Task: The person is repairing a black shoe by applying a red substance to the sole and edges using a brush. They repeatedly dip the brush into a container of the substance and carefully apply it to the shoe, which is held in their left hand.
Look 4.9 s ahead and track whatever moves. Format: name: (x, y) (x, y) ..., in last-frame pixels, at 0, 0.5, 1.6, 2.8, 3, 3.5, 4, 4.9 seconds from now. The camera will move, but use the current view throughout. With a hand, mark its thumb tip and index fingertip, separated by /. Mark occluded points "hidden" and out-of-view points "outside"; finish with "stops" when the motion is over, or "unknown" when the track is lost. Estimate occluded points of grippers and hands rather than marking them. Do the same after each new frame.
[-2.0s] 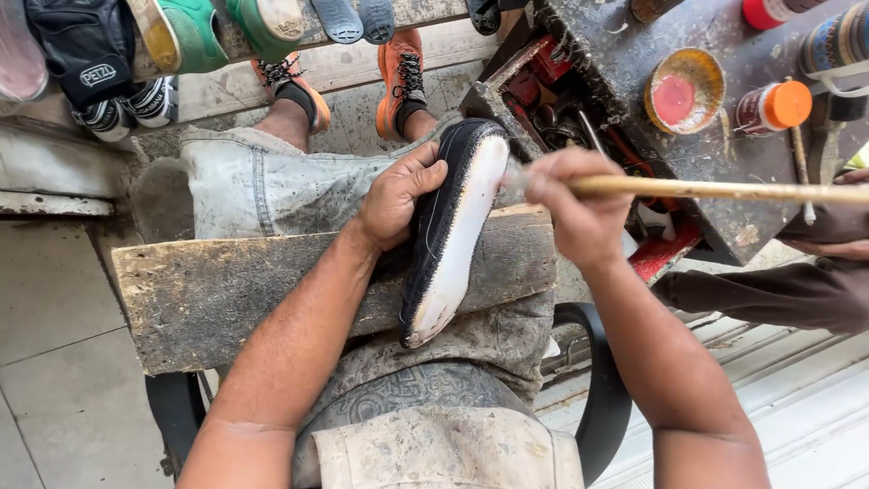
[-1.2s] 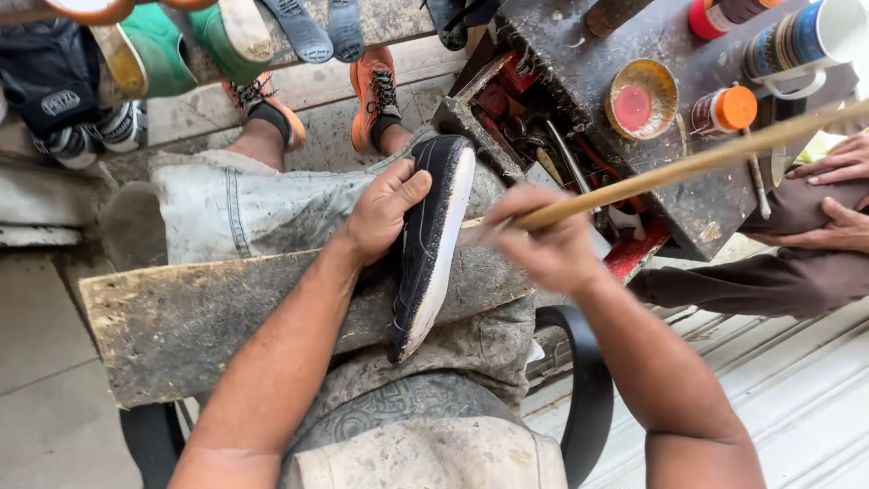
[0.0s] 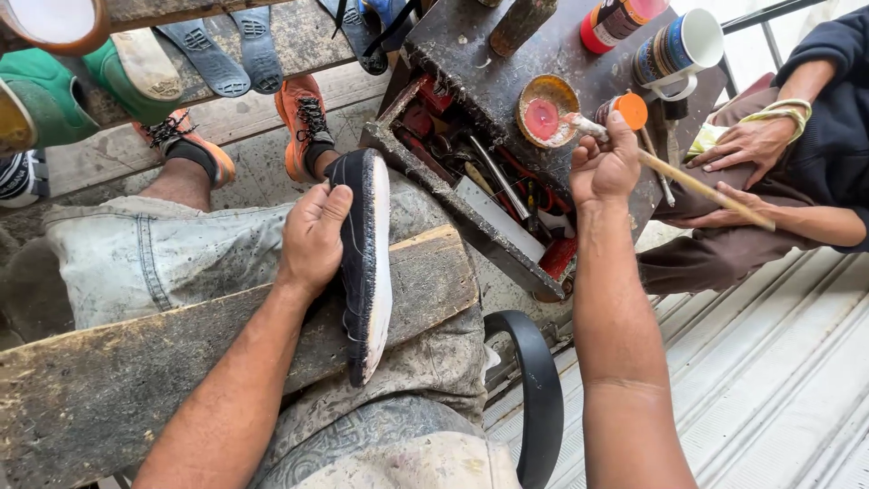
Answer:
black shoe with white underside: (364, 265) (372, 258) (376, 254) (374, 260) (376, 259) (353, 253) (353, 227) (360, 230)
long wooden-handled brush: (668, 171) (604, 186) (518, 352) (511, 219) (514, 275) (609, 285) (689, 266) (716, 75)
left hand: (342, 187)/(348, 208) (361, 198)/(343, 219) (366, 197)/(345, 212) (366, 201)/(343, 219) (367, 200)/(347, 218) (345, 218)/(346, 216) (335, 177)/(320, 196) (351, 172)/(347, 159)
right hand: (616, 114)/(610, 129) (549, 192)/(556, 184) (406, 369)/(422, 365) (417, 260)/(436, 249) (413, 315)/(424, 314) (467, 249)/(474, 242) (535, 203)/(549, 201) (573, 109)/(572, 94)

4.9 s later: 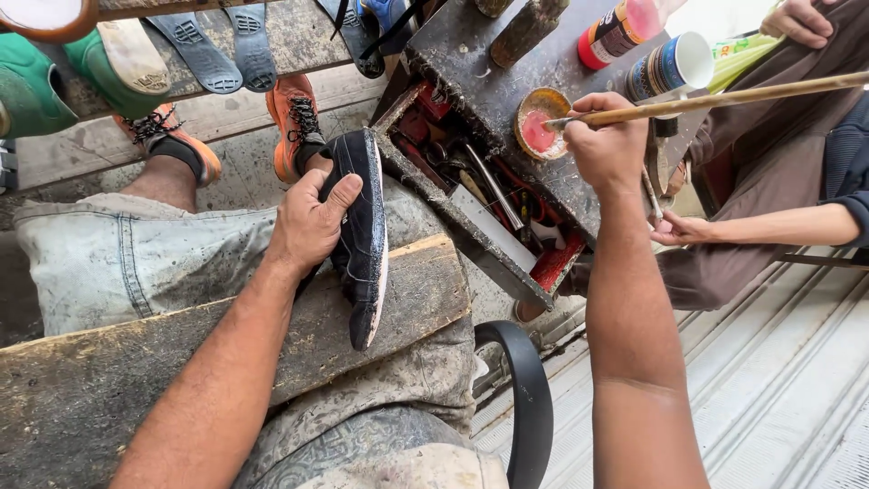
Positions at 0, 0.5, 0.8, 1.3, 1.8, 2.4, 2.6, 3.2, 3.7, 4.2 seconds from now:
black shoe with white underside: (360, 236) (351, 239) (344, 240) (347, 243) (358, 240) (358, 242) (358, 241) (350, 238) (342, 241) (337, 242)
long wooden-handled brush: (713, 101) (686, 163) (660, 192) (655, 199) (662, 190) (646, 198) (641, 185) (646, 198) (805, 375) (817, 297)
left hand: (355, 178)/(349, 165) (344, 184)/(331, 204) (334, 184)/(326, 203) (334, 186)/(325, 206) (345, 182)/(334, 203) (349, 182)/(338, 201) (349, 183)/(339, 202) (336, 182)/(327, 203) (332, 182)/(324, 205) (325, 180)/(319, 207)
right hand: (574, 125)/(574, 110) (597, 135)/(618, 132) (621, 140)/(618, 151) (600, 152)/(610, 161) (606, 150)/(617, 152) (613, 149)/(611, 159) (618, 142)/(613, 160) (611, 157)/(615, 169) (746, 305)/(760, 303) (718, 258)/(728, 262)

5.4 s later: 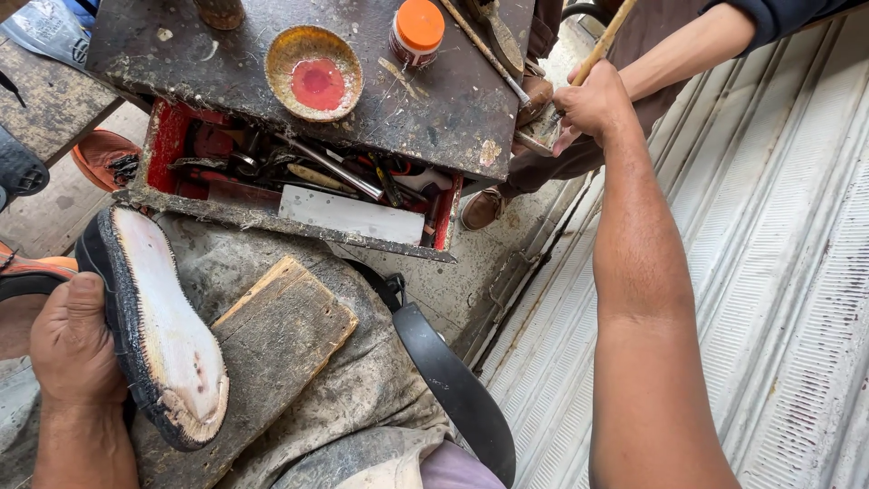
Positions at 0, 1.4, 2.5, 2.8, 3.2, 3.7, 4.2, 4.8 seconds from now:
long wooden-handled brush: (600, 49) (557, 47) (554, 50) (563, 101) (587, 37) (643, 64) (645, 50) (638, 57)
left hand: (85, 276)/(104, 306) (86, 279)/(105, 305) (88, 279)/(103, 308) (93, 278)/(114, 299) (95, 276)/(119, 293) (88, 272)/(117, 304) (86, 273)/(112, 294) (88, 275)/(106, 309)
right hand: (563, 99)/(576, 87) (559, 108)/(537, 100) (549, 111)/(535, 102) (548, 111)/(538, 107) (541, 115)/(548, 107) (536, 110)/(547, 108) (552, 105)/(562, 104) (534, 97)/(553, 99)

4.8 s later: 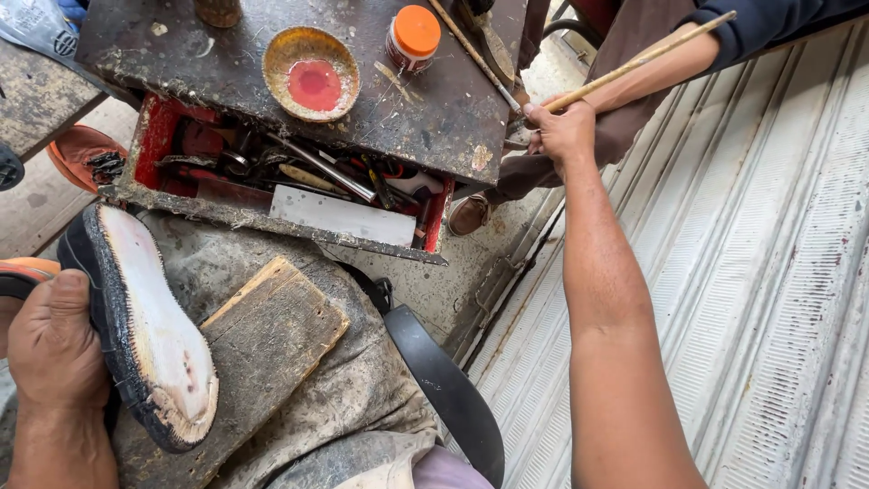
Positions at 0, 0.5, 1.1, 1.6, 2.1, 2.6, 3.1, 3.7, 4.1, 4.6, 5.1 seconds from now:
black shoe with white underside: (143, 326) (137, 325) (157, 319) (163, 319) (160, 319) (160, 316) (142, 319) (129, 320) stops
long wooden-handled brush: (622, 72) (603, 70) (534, 28) (483, 37) (466, 121) (517, 97) (665, 204) (630, 166) (613, 179) (632, 164) (634, 156)
left hand: (70, 274)/(87, 309) (63, 272)/(93, 286) (92, 268)/(108, 300) (87, 266)/(115, 285) (84, 269)/(112, 285) (89, 268)/(103, 299) (69, 269)/(94, 291) (56, 265)/(89, 270) (54, 265)/(85, 266) (56, 266)/(87, 264) (59, 263)/(94, 258)
right hand: (524, 107)/(542, 108) (544, 125)/(553, 118) (369, 76)/(361, 61) (386, 53)/(401, 38) (445, 63)/(422, 73) (479, 58)/(486, 83) (589, 152)/(600, 151) (562, 122)/(570, 123) (540, 138)/(548, 137) (571, 116)/(570, 123) (567, 112)/(569, 121)

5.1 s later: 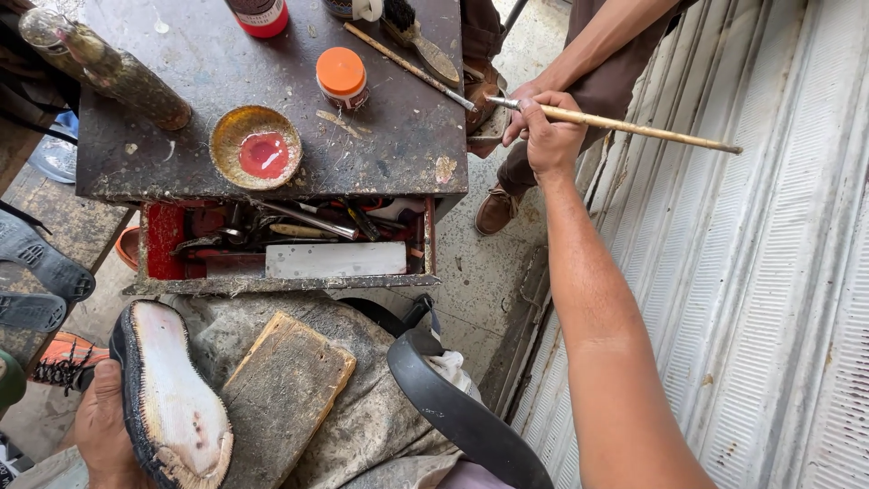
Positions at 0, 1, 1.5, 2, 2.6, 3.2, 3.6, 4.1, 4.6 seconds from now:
black shoe with white underside: (170, 397) (181, 406) (181, 404) (172, 399) (174, 399) (179, 405) (183, 411) (183, 406) (187, 398)
long wooden-handled brush: (612, 124) (524, 60) (527, 78) (604, 80) (605, 119) (556, 62) (515, 67) (520, 24) outside
left hand: (102, 365)/(135, 351) (114, 371)/(144, 382) (115, 369)/(142, 386) (108, 368)/(142, 375) (109, 364)/(144, 367) (111, 369)/(139, 366) (117, 371)/(144, 398) (120, 370)/(153, 386) (124, 365)/(139, 400)
right hand: (524, 99)/(528, 108) (511, 106)/(495, 98) (504, 98)/(496, 94) (522, 73)/(528, 84) (509, 98)/(519, 106) (504, 101)/(502, 97) (502, 107)/(491, 104) (499, 105)/(494, 102) (530, 37)/(532, 33)

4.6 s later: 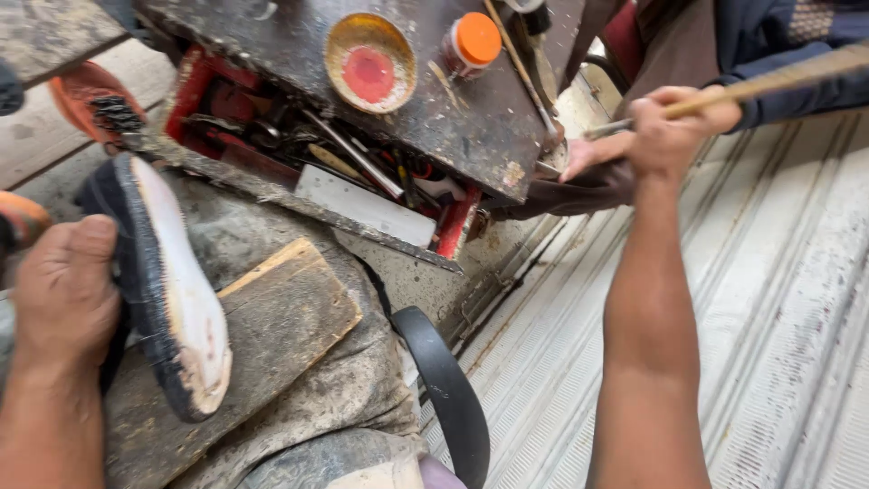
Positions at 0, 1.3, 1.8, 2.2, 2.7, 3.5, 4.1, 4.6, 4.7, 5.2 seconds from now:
black shoe with white underside: (160, 285) (172, 279) (177, 273) (155, 282) (155, 290) stops
long wooden-handled brush: (726, 94) (516, 126) (563, 93) (782, 170) (648, 96) (609, 80) (620, 77) (635, 73) (657, 72) (616, 108)
left hand: (99, 218)/(98, 267) (109, 210)/(128, 232) (110, 206)/(129, 231) (92, 217)/(101, 253) (84, 224)/(74, 216) (94, 225)/(120, 253) (98, 224)/(127, 263) (92, 221)/(115, 242) (95, 218)/(129, 242) (93, 218)/(127, 242)
right hand: (649, 101)/(653, 99) (490, 67)/(478, 87) (528, 42)/(523, 66) (712, 132)/(740, 117) (576, 143)/(577, 141) (576, 140)/(564, 132) (580, 139)/(566, 136) (584, 138)/(581, 138) (589, 128)/(586, 129) (566, 138)/(566, 136)

